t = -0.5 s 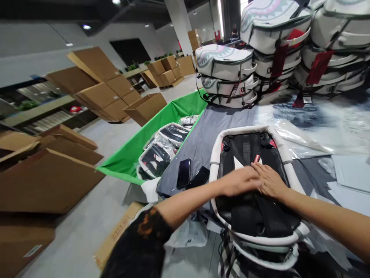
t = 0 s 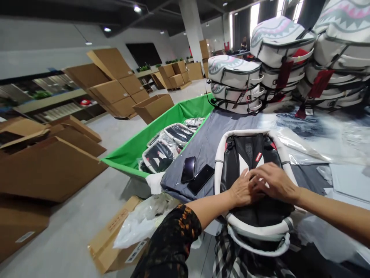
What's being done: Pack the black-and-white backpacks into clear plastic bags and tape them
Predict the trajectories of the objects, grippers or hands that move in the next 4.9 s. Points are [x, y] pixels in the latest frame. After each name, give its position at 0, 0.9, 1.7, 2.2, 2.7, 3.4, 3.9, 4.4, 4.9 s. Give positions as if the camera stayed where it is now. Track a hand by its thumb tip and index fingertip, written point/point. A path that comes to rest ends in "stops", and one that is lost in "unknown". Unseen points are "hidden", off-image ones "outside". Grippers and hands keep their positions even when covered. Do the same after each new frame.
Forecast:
black-and-white backpack: [253, 184] [255, 195] [255, 176] [255, 176] [252, 171] [258, 178] [260, 177] [266, 199] [272, 214]
black-and-white backpack with shark print: hidden outside hidden hidden [219, 115] stops
clear plastic bag: hidden hidden hidden hidden hidden [308, 138] [303, 131] [269, 152] [280, 160]
left hand: [260, 193]/[264, 182] [268, 209]/[266, 184] [267, 176]/[262, 158] [266, 175]/[262, 156] [265, 177]/[264, 157] [268, 180]/[267, 161] [271, 178]/[267, 160] [296, 175]/[287, 160] [258, 187]/[253, 178]
right hand: [253, 179]/[246, 176] [258, 173]/[251, 169] unknown

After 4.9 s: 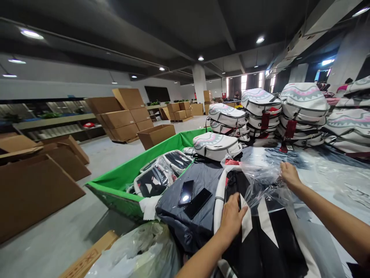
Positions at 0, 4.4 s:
black-and-white backpack: [263, 228] [255, 189]
clear plastic bag: [266, 181] [260, 203]
left hand: [251, 205]/[246, 198] [270, 253]/[269, 250]
right hand: [277, 160]/[276, 169] outside/[304, 268]

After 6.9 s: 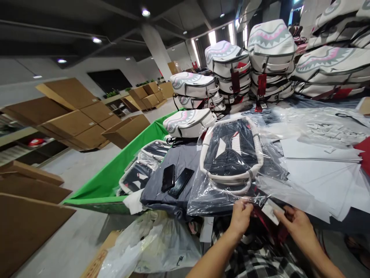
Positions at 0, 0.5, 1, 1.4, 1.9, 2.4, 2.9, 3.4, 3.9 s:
clear plastic bag: [236, 165] [235, 167] [236, 169] [236, 169] [238, 173] [238, 171] [237, 170] [244, 167] [242, 173]
red tag with white tissue sleeve: [273, 216] [279, 226] [285, 212] [295, 223] [293, 238] [290, 237] [291, 221] [275, 153] [273, 167]
left hand: [255, 203]/[256, 205] [266, 208]/[263, 204] [270, 215]/[271, 212] [275, 217]/[278, 215] [269, 220]/[275, 220] [273, 222]/[273, 219] [270, 213]/[277, 209] [280, 160]/[278, 153] [283, 249]/[291, 244]
right hand: [273, 206]/[273, 206] [281, 224]/[276, 212] [303, 220]/[299, 204] [309, 245]/[299, 235] [311, 244]/[304, 231] [316, 262]/[306, 244] [301, 194]/[290, 187] [317, 194]/[307, 182] [314, 214]/[307, 207]

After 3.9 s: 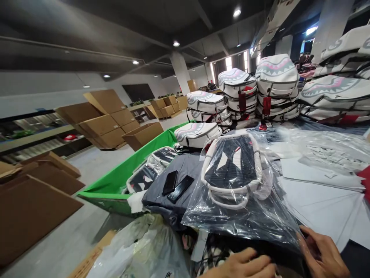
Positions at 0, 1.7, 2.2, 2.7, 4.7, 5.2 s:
clear plastic bag: [238, 187] [244, 184] [244, 186] [242, 177] [236, 172] [241, 171]
left hand: [269, 272]/[277, 267] [184, 205]/[188, 211] [185, 219]/[189, 215] [183, 194]/[192, 200] [224, 191]/[219, 195] [225, 191]/[220, 195]

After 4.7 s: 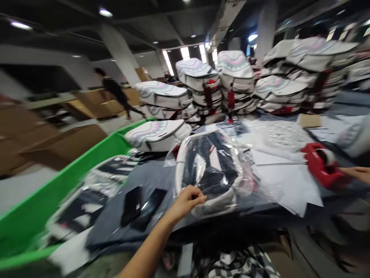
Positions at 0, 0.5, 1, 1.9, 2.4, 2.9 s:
left hand: [207, 198]/[202, 204] [208, 197]/[203, 202] [209, 196]/[204, 201] [198, 205]/[197, 200] [188, 197]/[188, 200] [191, 198]/[186, 201]

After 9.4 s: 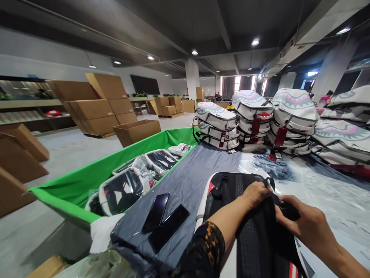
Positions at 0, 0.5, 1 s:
black-and-white backpack with shark print: [251, 228] [259, 240] [247, 235]
left hand: [271, 192]/[272, 194] [271, 195]/[270, 193] outside
right hand: [278, 205]/[280, 204] [288, 184]/[288, 184] [247, 183]/[249, 177]

